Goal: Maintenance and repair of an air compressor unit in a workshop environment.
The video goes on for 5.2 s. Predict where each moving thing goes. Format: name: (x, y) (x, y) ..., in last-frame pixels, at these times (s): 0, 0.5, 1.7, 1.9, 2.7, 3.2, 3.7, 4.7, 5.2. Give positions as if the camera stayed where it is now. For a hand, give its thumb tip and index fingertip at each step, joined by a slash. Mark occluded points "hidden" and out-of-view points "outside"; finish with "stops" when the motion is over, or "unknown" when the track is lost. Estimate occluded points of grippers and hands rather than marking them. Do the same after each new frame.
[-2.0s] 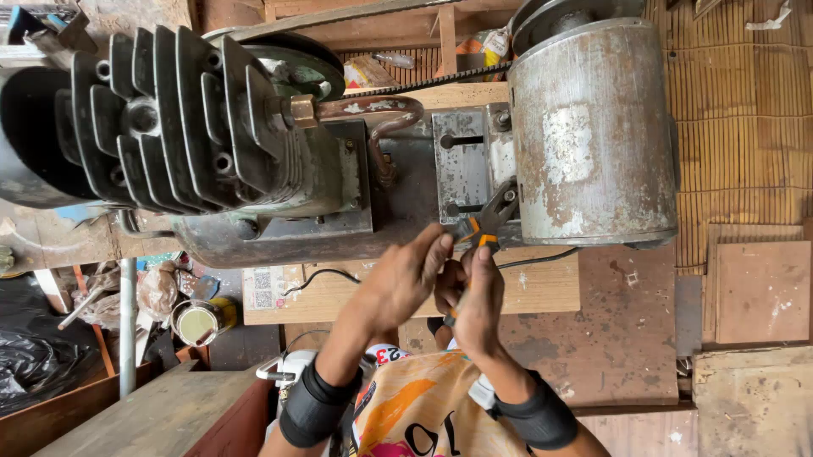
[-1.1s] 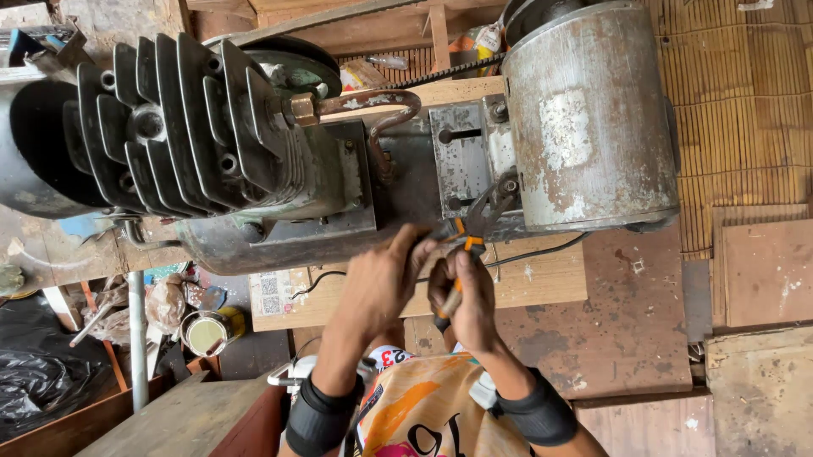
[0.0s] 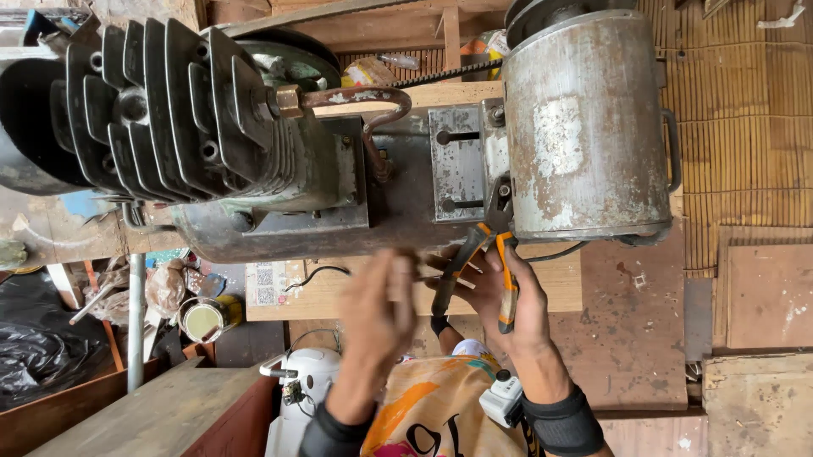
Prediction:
orange and grey handled pliers: (493, 234) (490, 228) (481, 223) (468, 219) (449, 186) (457, 195) (436, 223) (516, 250) (518, 237)
left hand: (403, 263)/(410, 259) (121, 121)/(114, 39) (124, 97)/(136, 30) (120, 96)/(108, 19) (137, 66)/(135, 3) (159, 57)/outside (165, 61)/outside (125, 97)/(145, 24) (138, 78)/(157, 27)
right hand: (511, 248)/(488, 269) (498, 244)/(487, 263) (490, 247)/(480, 273) (464, 240)/(454, 263) (424, 197)/(389, 193) (443, 222)/(438, 235) (427, 258)/(421, 253) (477, 307)/(525, 261) (480, 296)/(526, 257)

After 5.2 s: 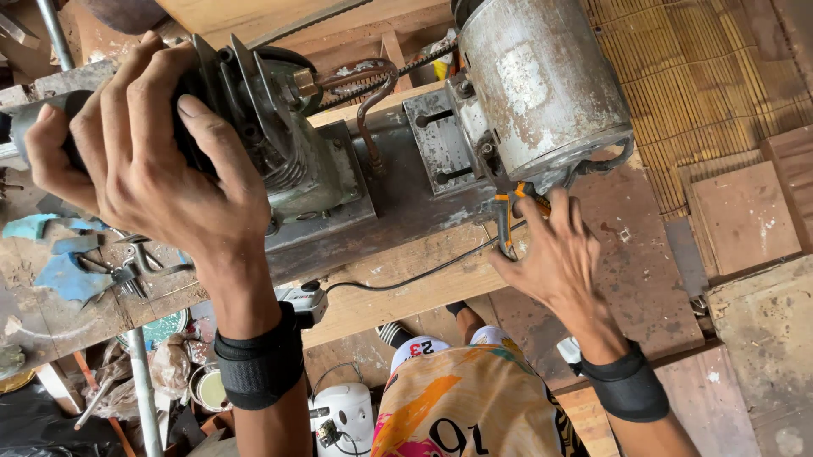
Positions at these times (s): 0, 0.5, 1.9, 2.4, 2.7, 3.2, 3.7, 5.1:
orange and grey handled pliers: (509, 194) (506, 194) (468, 194) (474, 211) (473, 220) (474, 212) (492, 196) (437, 173)
right hand: (492, 257)/(522, 209) (490, 251)/(516, 220) (410, 228)/(461, 207) (427, 260)/(465, 231) (468, 271)/(468, 249) (512, 233)/(467, 239) (550, 233)/(496, 221) (406, 209)/(415, 197)

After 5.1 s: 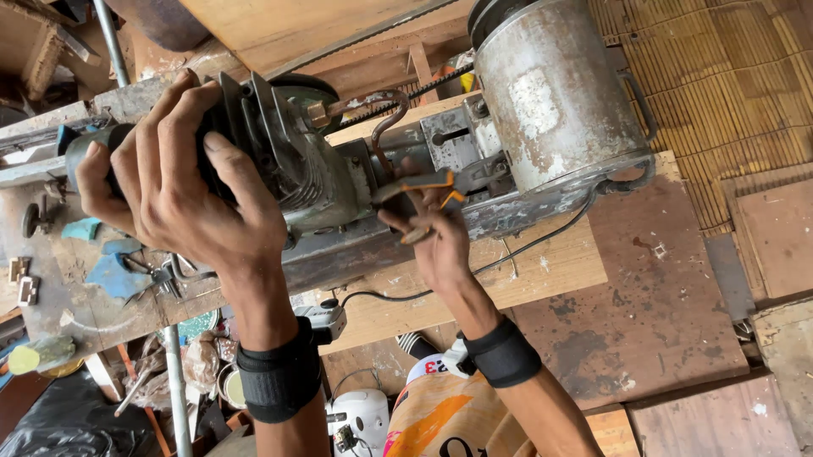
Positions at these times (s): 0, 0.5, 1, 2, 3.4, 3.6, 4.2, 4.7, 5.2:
orange and grey handled pliers: (448, 188) (474, 228) (496, 215) (480, 204) (472, 205) (490, 213) (505, 225) (522, 223) (520, 226)
left hand: (216, 139)/(220, 99) (214, 135)/(221, 95) (216, 134)/(220, 91) (216, 138)/(214, 90) (220, 126)/(218, 81) (224, 132)/(224, 90) (339, 245)/(351, 239) (519, 234)/(506, 222) (508, 216)/(518, 236)
right hand: (417, 222)/(426, 212) (468, 270)/(453, 247) (509, 257)/(485, 243) (475, 249)/(449, 207) (472, 261)/(449, 227) (491, 265)/(466, 223) (524, 255)/(497, 234) (543, 248)/(510, 228) (536, 251)/(519, 240)

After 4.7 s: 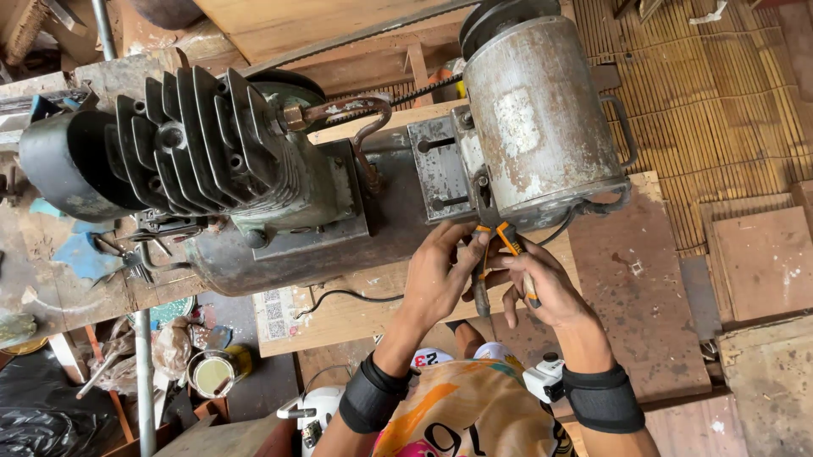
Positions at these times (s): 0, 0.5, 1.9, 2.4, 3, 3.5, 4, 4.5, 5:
orange and grey handled pliers: (492, 230) (490, 232) (510, 279) (602, 284) (587, 224) (546, 204) (520, 240) (509, 249) (501, 234)
left hand: (485, 240)/(476, 227) (479, 221)/(488, 242) (433, 247)/(427, 233) (484, 196)/(479, 180) (472, 193)/(472, 176) (471, 195)/(467, 176) (472, 197)/(470, 178) (479, 196)/(476, 180) (486, 211)/(480, 183)
right hand: (510, 256)/(482, 234) (505, 258)/(489, 246) (473, 312)/(485, 309) (578, 295)/(584, 275) (572, 280)/(574, 246) (535, 259)/(542, 217) (510, 290)/(516, 259) (535, 283)/(520, 259) (506, 279)/(506, 244)

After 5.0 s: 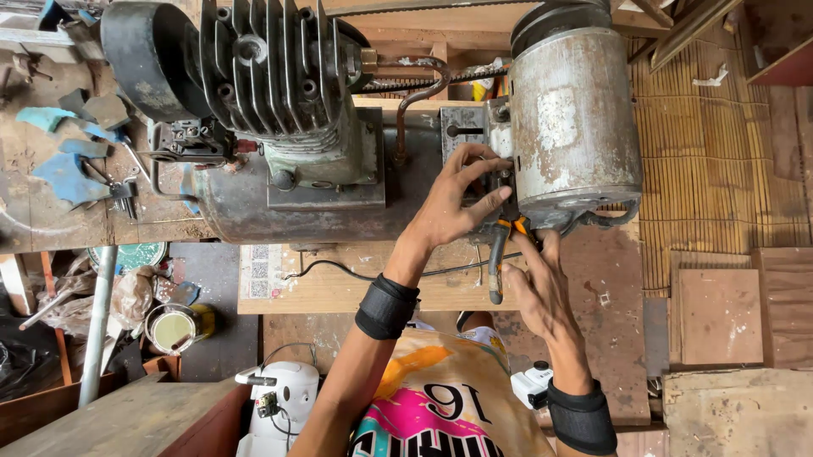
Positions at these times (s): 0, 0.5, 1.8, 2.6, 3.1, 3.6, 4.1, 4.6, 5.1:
orange and grey handled pliers: (511, 225) (510, 219) (495, 219) (508, 217) (494, 214) (505, 210) (503, 224) (504, 232) (493, 227)
right hand: (507, 267)/(513, 236) (480, 277)/(518, 227) (443, 262)/(489, 227) (480, 266)/(512, 224) (436, 244)/(485, 221) (464, 263)/(507, 226) (468, 271)/(512, 231) (474, 275)/(511, 234) (459, 263)/(497, 238)

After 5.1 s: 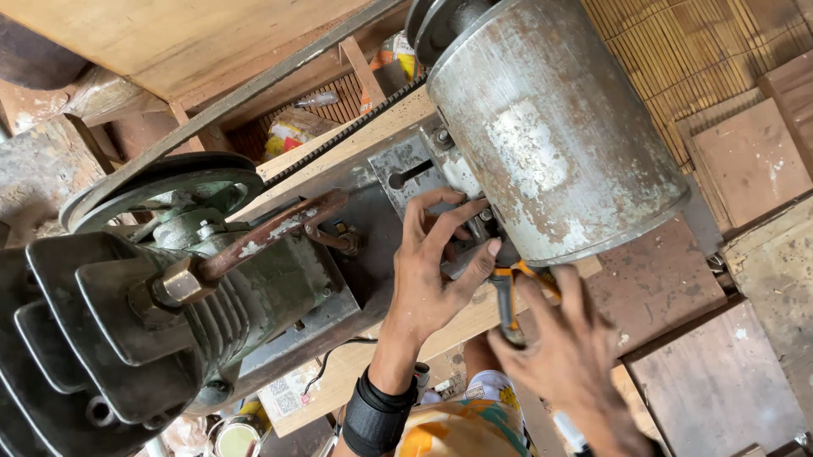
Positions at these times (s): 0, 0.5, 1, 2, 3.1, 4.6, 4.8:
orange and grey handled pliers: (511, 269) (505, 269) (504, 267) (512, 269) (504, 272) (486, 275) (502, 273)
right hand: (495, 331)/(523, 283) (486, 337)/(511, 276) (473, 335)/(509, 284) (490, 336)/(525, 288) (475, 336)/(514, 289) (435, 337)/(478, 289) (474, 341)/(504, 294)

